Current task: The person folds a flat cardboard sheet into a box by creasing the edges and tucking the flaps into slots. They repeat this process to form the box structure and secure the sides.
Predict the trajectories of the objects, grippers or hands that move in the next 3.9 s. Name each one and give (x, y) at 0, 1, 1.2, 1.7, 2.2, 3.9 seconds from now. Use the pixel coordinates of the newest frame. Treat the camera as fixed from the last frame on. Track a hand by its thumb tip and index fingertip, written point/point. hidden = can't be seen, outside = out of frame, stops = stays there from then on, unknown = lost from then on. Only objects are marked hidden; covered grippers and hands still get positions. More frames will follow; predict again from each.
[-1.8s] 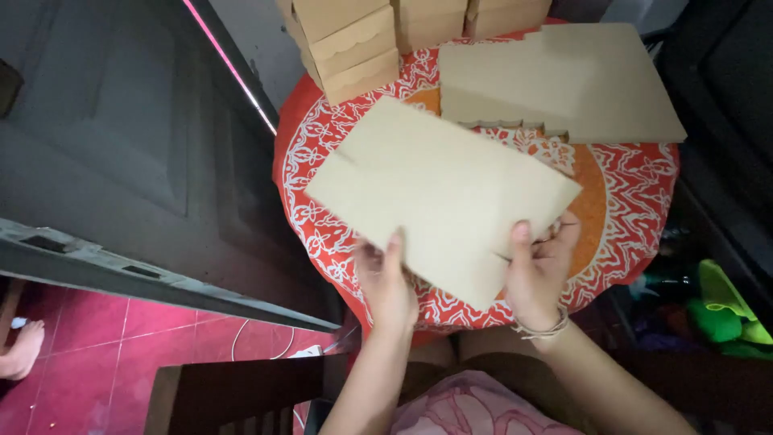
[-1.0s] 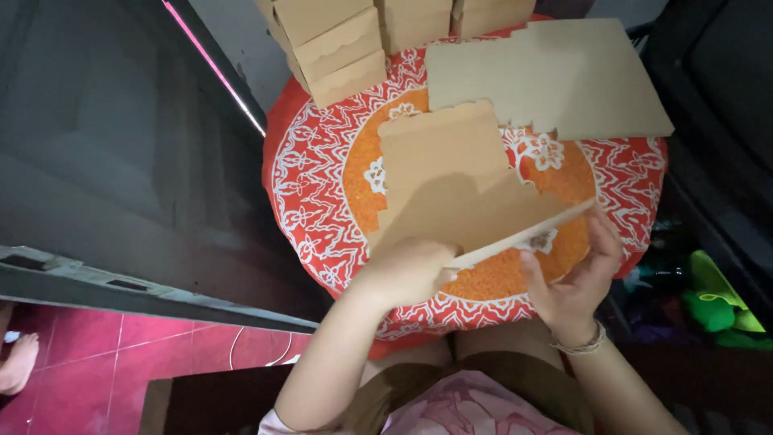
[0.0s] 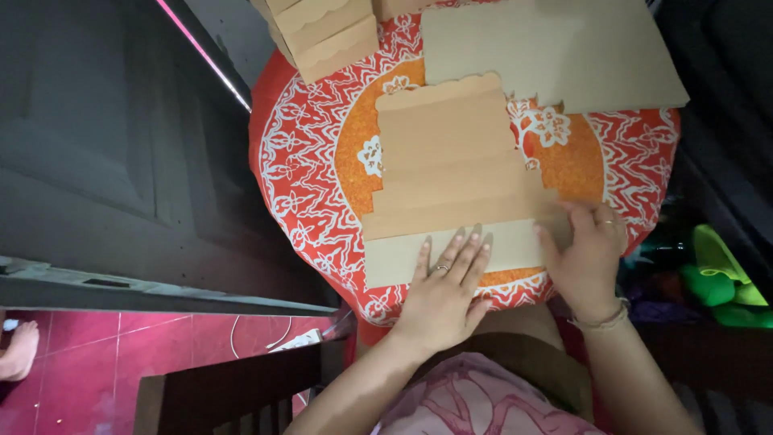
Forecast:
left hand: (491, 301)/(487, 247) (468, 325)/(424, 244) (470, 325)/(467, 247) (447, 336)/(420, 252) (401, 292)/(366, 252) (442, 315)/(467, 263)
right hand: (542, 227)/(561, 203) (468, 322)/(507, 239) (472, 312)/(465, 247) (492, 321)/(499, 241) (474, 284)/(473, 217) (736, 304)/(665, 287)

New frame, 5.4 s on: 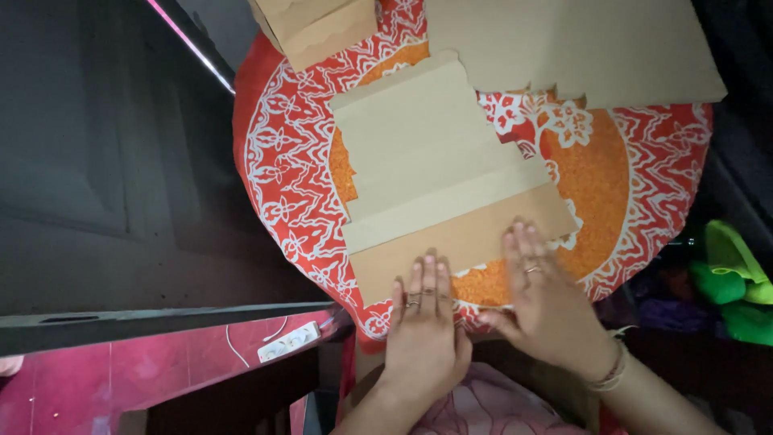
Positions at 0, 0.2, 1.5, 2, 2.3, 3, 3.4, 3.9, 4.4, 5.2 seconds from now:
die-cut cardboard box blank: (435, 176) (434, 180) (443, 199) (455, 229) (449, 189) (430, 185) (432, 189) (433, 188) (435, 189) (456, 201)
left hand: (463, 333)/(442, 263) (443, 334)/(415, 265) (411, 315)/(357, 243) (391, 348)/(375, 276) (353, 243)/(294, 213) (476, 290)/(456, 232) (468, 302)/(433, 240) (420, 296)/(386, 256) (430, 294)/(402, 250) (400, 290)/(382, 289)
right hand: (476, 317)/(504, 235) (480, 319)/(518, 235) (557, 251)/(585, 200) (566, 277)/(558, 228) (548, 198)/(546, 177) (480, 217)/(496, 167) (464, 282)/(466, 237) (482, 268)/(502, 230) (479, 267)/(488, 232) (575, 221)/(600, 183)

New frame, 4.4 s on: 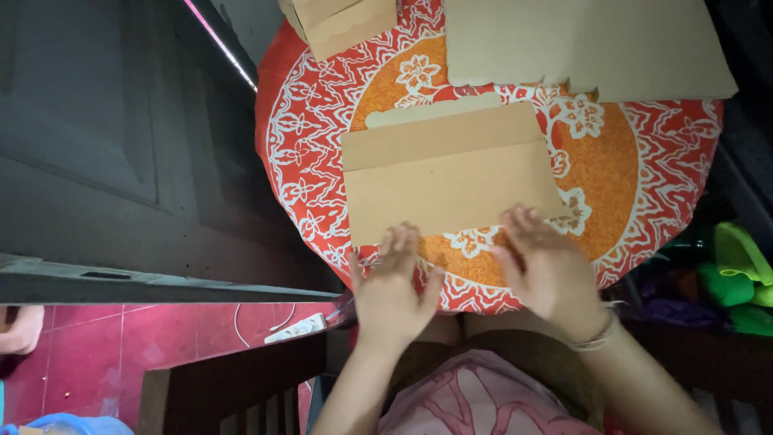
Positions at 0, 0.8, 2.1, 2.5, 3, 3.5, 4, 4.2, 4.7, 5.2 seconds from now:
die-cut cardboard box blank: (449, 172) (469, 182) (457, 182) (441, 210) (426, 207) (421, 199) (421, 196) (420, 199) (420, 190) (419, 186)
left hand: (441, 271)/(415, 229) (413, 263)/(396, 261) (409, 233)/(460, 206) (411, 276)/(440, 242) (370, 296)/(410, 236) (550, 321)/(520, 242) (533, 328)/(503, 239) (493, 321)/(472, 242) (466, 250)/(446, 224) (490, 279)/(484, 232)
right hand: (489, 248)/(499, 215) (584, 206)/(609, 170) (550, 257)/(623, 173) (592, 240)/(589, 226) (555, 270)/(545, 254) (538, 226)/(540, 220) (526, 275)/(534, 233) (528, 279)/(543, 238) (503, 254)/(514, 235) (496, 255)/(488, 233)

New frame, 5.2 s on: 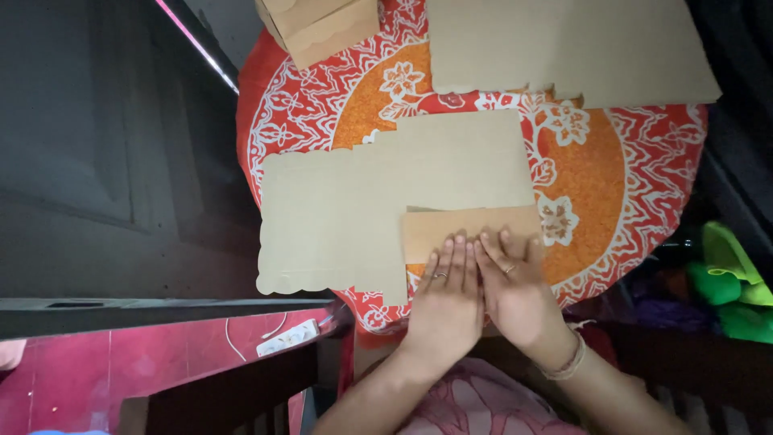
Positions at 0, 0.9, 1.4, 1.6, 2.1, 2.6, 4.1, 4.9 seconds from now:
die-cut cardboard box blank: (405, 199) (402, 205) (403, 199) (417, 210) (434, 212) (438, 214) (464, 197) (467, 197)
left hand: (478, 294)/(471, 246) (484, 319)/(466, 254) (396, 289)/(397, 267) (416, 290)/(412, 279) (457, 295)/(440, 256) (457, 323)/(436, 264) (391, 278)/(392, 266) (420, 309)/(374, 257)
right hand: (485, 269)/(476, 246) (480, 294)/(491, 242) (474, 253)/(493, 249) (495, 260)/(516, 262) (514, 284)/(489, 250) (449, 313)/(444, 260) (409, 295)/(401, 247) (419, 309)/(399, 266)

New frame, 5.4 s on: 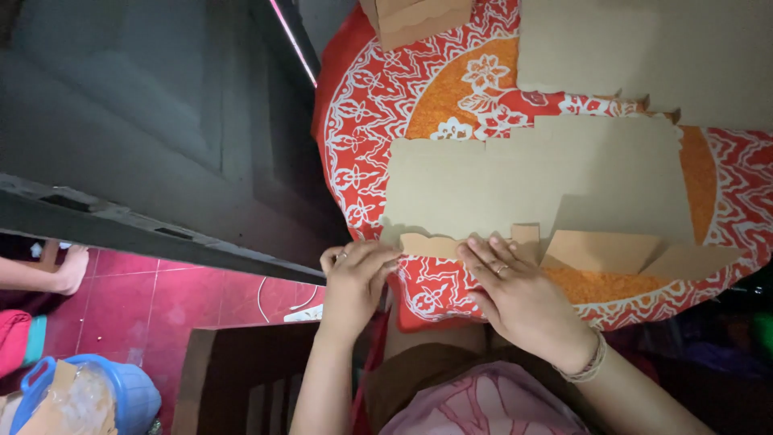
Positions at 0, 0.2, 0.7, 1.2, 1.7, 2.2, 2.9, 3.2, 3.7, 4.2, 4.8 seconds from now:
die-cut cardboard box blank: (543, 197) (543, 198) (544, 198) (549, 197) (551, 197) (535, 203) (512, 225) (490, 234) (494, 244) (628, 196) (603, 187)
left hand: (394, 263)/(400, 254) (395, 244)/(385, 239) (393, 235)/(382, 235) (461, 280)/(456, 233) (414, 260)/(388, 226) (376, 242)/(387, 226) (444, 275)/(461, 285) (412, 288)/(437, 293) (410, 269)/(389, 204) (569, 307)/(556, 240) (492, 259)/(488, 256)
right hand: (470, 293)/(460, 249) (455, 298)/(447, 254) (438, 305)/(431, 250) (455, 315)/(462, 248) (630, 281)/(714, 234) (621, 310)/(604, 306) (633, 224)/(663, 186) (579, 217)/(590, 181) (575, 240)/(580, 196) (599, 296)/(608, 293) (583, 292)/(585, 285)

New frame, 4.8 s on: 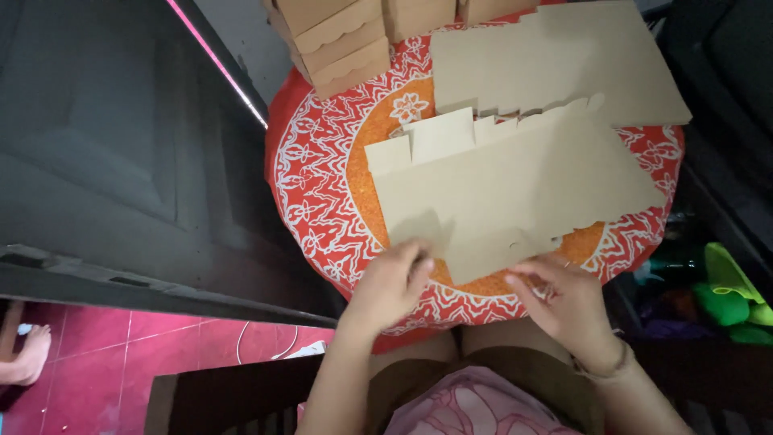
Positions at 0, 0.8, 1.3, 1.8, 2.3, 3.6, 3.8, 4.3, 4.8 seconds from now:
die-cut cardboard box blank: (507, 187) (488, 170) (489, 165) (518, 189) (518, 185) (516, 189) (516, 189) (518, 190) (522, 192)
left hand: (429, 263)/(427, 262) (453, 269)/(430, 227) (465, 276)/(429, 225) (452, 237)/(429, 221) (461, 276)/(453, 230) (461, 294)/(410, 250) (449, 294)/(404, 250) (487, 303)/(472, 253) (523, 292)/(505, 230)
right hand: (510, 280)/(511, 274) (497, 244)/(524, 232) (466, 253)/(498, 225) (492, 217)/(497, 215) (465, 270)/(454, 233) (448, 279)/(431, 237) (447, 277)/(432, 237) (478, 290)/(474, 240) (533, 279)/(535, 239)

